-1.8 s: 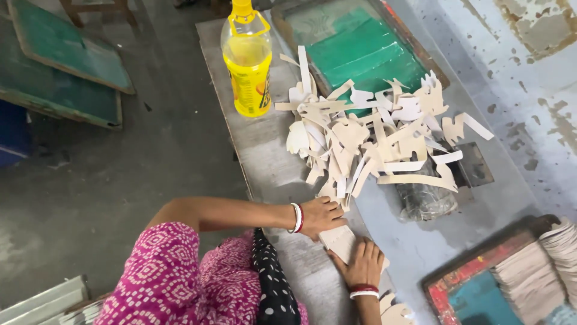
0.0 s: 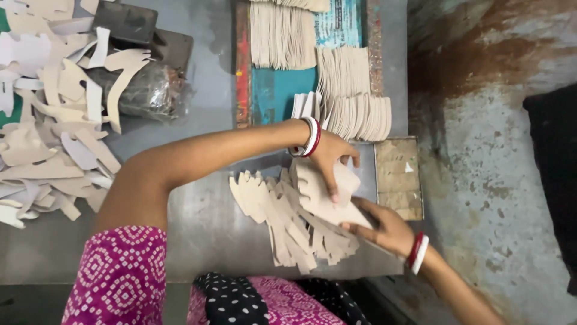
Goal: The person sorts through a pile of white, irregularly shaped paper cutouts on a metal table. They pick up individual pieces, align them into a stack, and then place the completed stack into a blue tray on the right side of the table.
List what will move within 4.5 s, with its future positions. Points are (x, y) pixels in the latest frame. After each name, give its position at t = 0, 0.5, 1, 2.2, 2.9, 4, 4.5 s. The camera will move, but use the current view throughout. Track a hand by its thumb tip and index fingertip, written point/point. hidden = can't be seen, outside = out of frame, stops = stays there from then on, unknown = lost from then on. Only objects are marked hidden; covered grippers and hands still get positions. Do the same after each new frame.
stack of off-white paper cutouts: (326, 194) (399, 203) (422, 166) (348, 2) (346, 5) (336, 9) (333, 12)
left hand: (329, 199)/(353, 165) (351, 40)/(355, 31) (326, 29)/(327, 22) (320, 31)/(320, 13) (317, 39)/(318, 17) (321, 29)/(322, 2) unknown
right hand: (348, 230)/(353, 201) (413, 241)/(426, 210) (447, 204)/(464, 166) (329, 32)/(354, 37) (321, 40)/(352, 29) (350, 10)/(351, 9) (327, 31)/(345, 12)

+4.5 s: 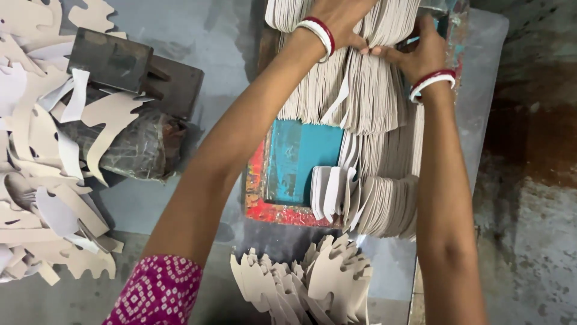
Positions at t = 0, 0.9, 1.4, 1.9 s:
stack of off-white paper cutouts: (389, 23) (392, 30) (383, 34) (374, 32)
right hand: (375, 53)/(408, 26) (409, 29)/(415, 10) (405, 28)/(388, 38) (399, 37)/(385, 30)

